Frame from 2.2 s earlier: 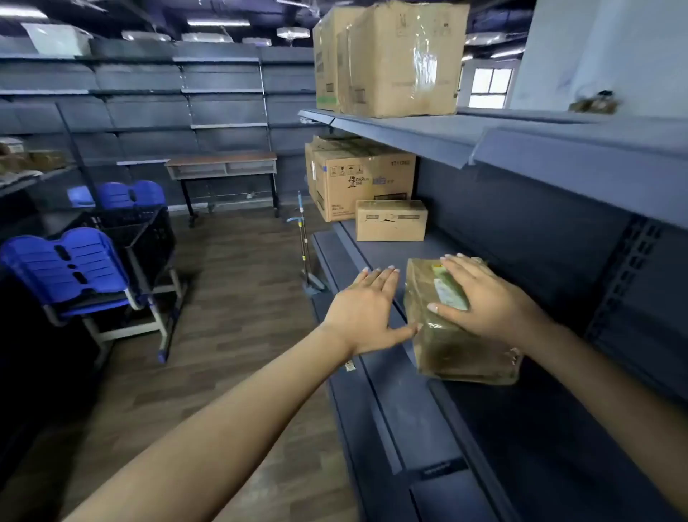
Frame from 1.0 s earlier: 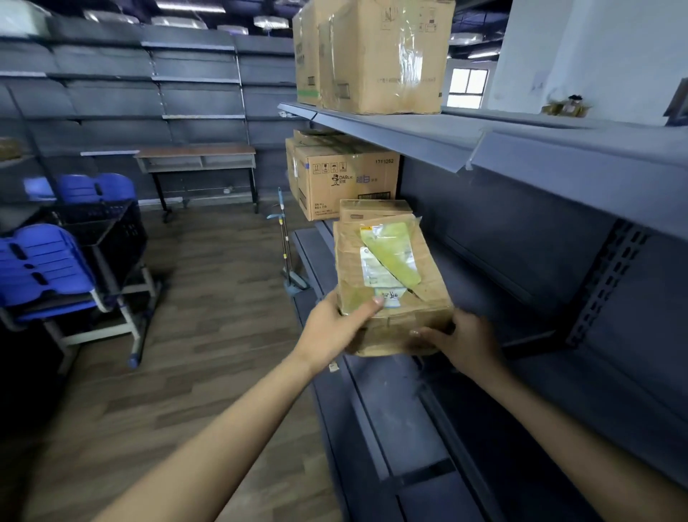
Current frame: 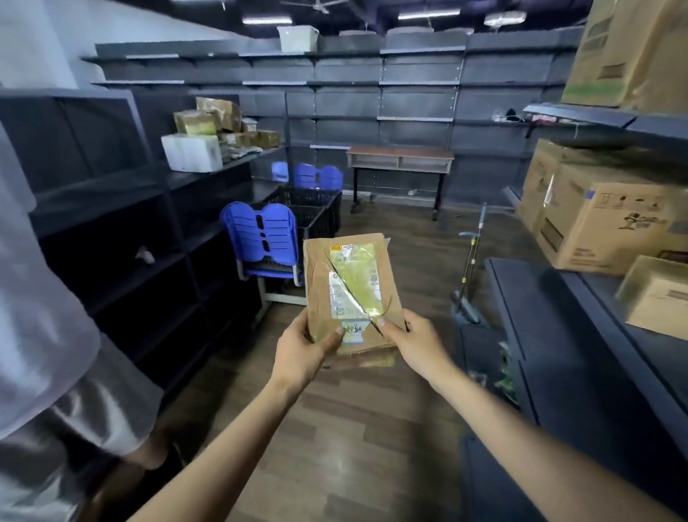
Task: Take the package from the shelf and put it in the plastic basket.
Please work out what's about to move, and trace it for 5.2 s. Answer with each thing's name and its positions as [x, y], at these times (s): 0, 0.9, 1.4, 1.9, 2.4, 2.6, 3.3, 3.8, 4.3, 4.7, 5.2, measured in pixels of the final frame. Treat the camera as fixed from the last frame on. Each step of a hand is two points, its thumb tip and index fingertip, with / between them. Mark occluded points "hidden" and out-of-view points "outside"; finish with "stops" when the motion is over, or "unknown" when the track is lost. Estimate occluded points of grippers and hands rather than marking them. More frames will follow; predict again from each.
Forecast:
taped cardboard box with green and white label: [351, 298] [334, 202] [326, 180] [307, 173] [282, 178] [274, 181] [268, 163] [269, 165] [266, 211] [261, 234] [258, 243]
left hand: [343, 329]/[333, 310] [334, 214]/[325, 212] [327, 186]/[321, 186] [311, 177]/[305, 176] [287, 180]/[281, 181] [281, 180]/[274, 181] [279, 168]/[271, 165] [279, 166]/[270, 167] [274, 208]/[264, 210] [267, 232]/[256, 234] [262, 243]/[250, 243]
right hand: [379, 320]/[379, 325] [349, 211]/[350, 213] [337, 186]/[338, 186] [318, 174]/[317, 177] [293, 177]/[291, 179] [284, 178]/[282, 182] [282, 163]/[279, 163] [282, 165]/[279, 164] [277, 207]/[276, 211] [272, 228]/[271, 231] [268, 239]/[269, 241]

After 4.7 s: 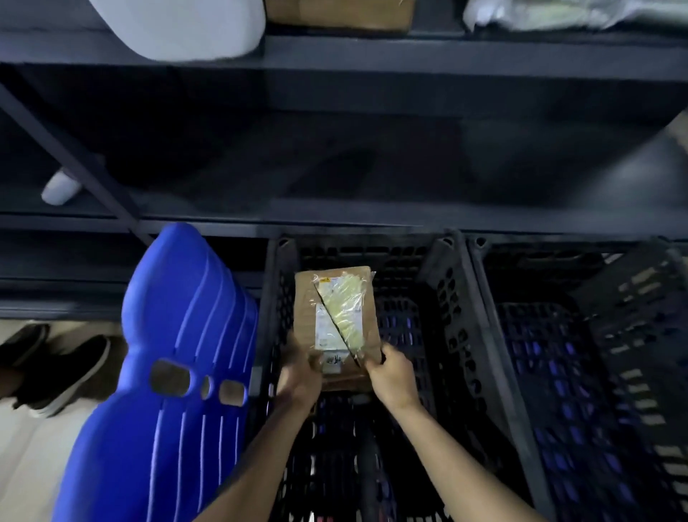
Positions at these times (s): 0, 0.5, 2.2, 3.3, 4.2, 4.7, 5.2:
left hand: [319, 353]/[294, 324] [306, 346]/[286, 317] [343, 327]/[337, 299] outside outside outside unknown
right hand: [361, 351]/[369, 346] [345, 346]/[348, 351] [360, 339]/[359, 300] outside outside outside unknown

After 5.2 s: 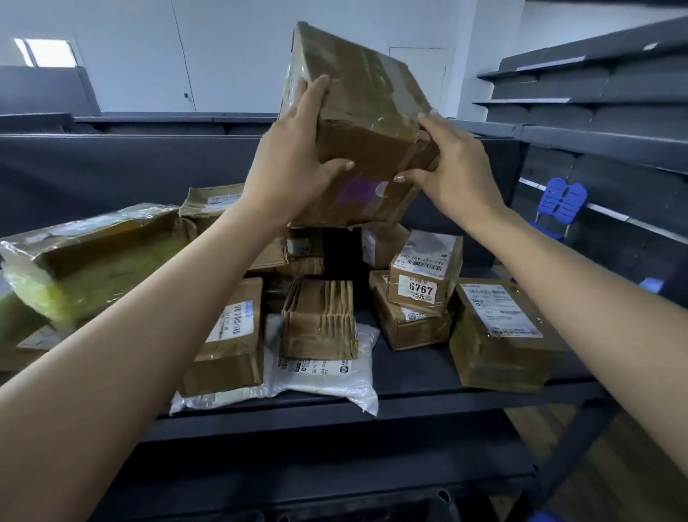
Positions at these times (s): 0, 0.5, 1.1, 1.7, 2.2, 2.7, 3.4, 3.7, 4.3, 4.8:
large cardboard box with purple sticker: [358, 127] [340, 207] hidden hidden hidden hidden hidden hidden outside outside
left hand: [353, 161]/[325, 76] [323, 320]/[268, 183] unknown
right hand: [396, 176]/[421, 113] [406, 299]/[445, 218] outside unknown

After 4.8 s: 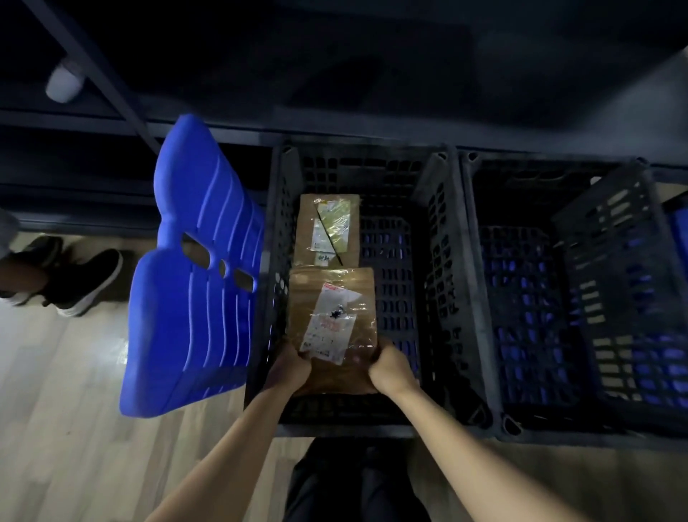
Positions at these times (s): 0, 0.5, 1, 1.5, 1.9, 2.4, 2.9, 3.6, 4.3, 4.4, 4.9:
large cardboard box with purple sticker: [332, 328] [331, 329] [332, 311] stops
left hand: [309, 349]/[305, 335] [305, 351]/[294, 333] [345, 307]/[313, 277] [359, 148]/[327, 53] outside unknown
right hand: [359, 359]/[364, 345] [352, 357]/[360, 343] [359, 309]/[392, 265] [394, 168]/[429, 84] outside unknown

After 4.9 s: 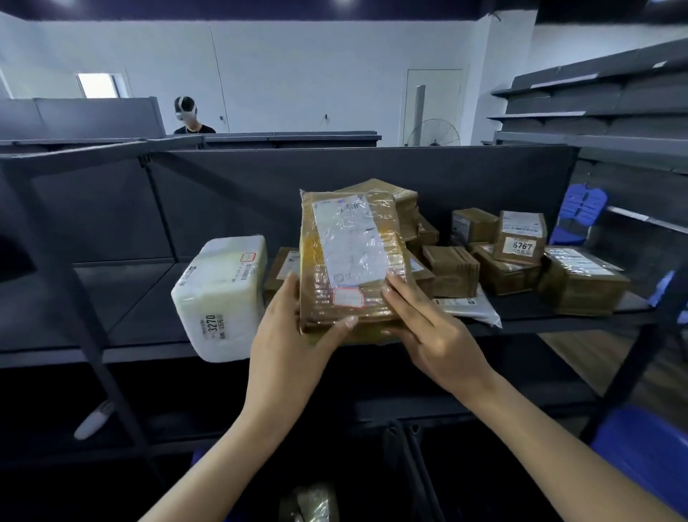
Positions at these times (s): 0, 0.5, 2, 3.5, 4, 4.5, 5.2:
cardboard box with yellow tape: [350, 266] [457, 344] [459, 419] [462, 512] outside [456, 504] [456, 504]
left hand: [361, 319]/[311, 262] [458, 351]/[447, 359] [457, 450]/[428, 414] outside unknown
right hand: [394, 319]/[390, 285] [518, 384]/[517, 360] [505, 446]/[496, 413] [491, 520]/[487, 514] outside [500, 506]/[482, 466] [491, 360]/[482, 322]

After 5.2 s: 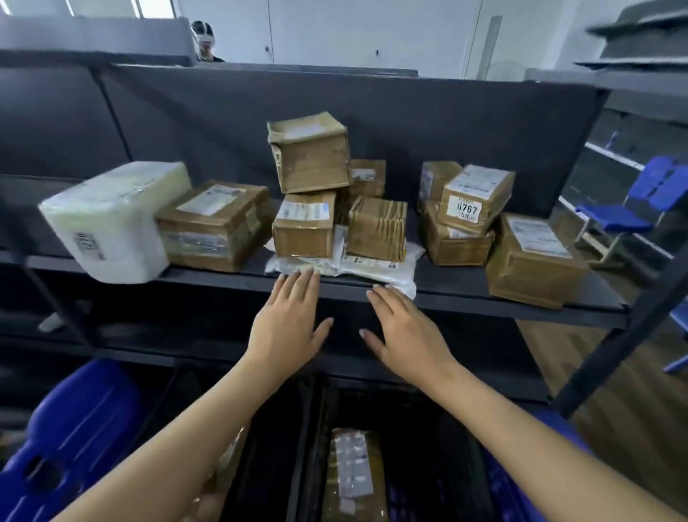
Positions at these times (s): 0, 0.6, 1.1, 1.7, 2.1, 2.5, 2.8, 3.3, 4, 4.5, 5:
plain cardboard box with white barcode label: [310, 153] [310, 153] [308, 152] [310, 137] [331, 156] [347, 251] [350, 285] [365, 377] [412, 406] [420, 462] [417, 472]
left hand: [335, 313]/[314, 264] [277, 190]/[261, 147] [302, 155]/[287, 131] [291, 149]/[287, 131] [301, 175]/[266, 134] [326, 270]/[336, 276] [321, 307]/[328, 306] [333, 393]/[338, 375] [376, 404]/[376, 404] [395, 464]/[394, 471] [397, 473]/[395, 472]
right hand: [361, 328]/[369, 286] [325, 179]/[336, 139] [324, 151]/[327, 125] [328, 148]/[327, 117] [372, 198]/[377, 158] [404, 299]/[402, 264] [380, 362]/[419, 258] [406, 385]/[397, 367] [451, 416]/[446, 403] [458, 466]/[464, 453] [447, 473]/[447, 466]

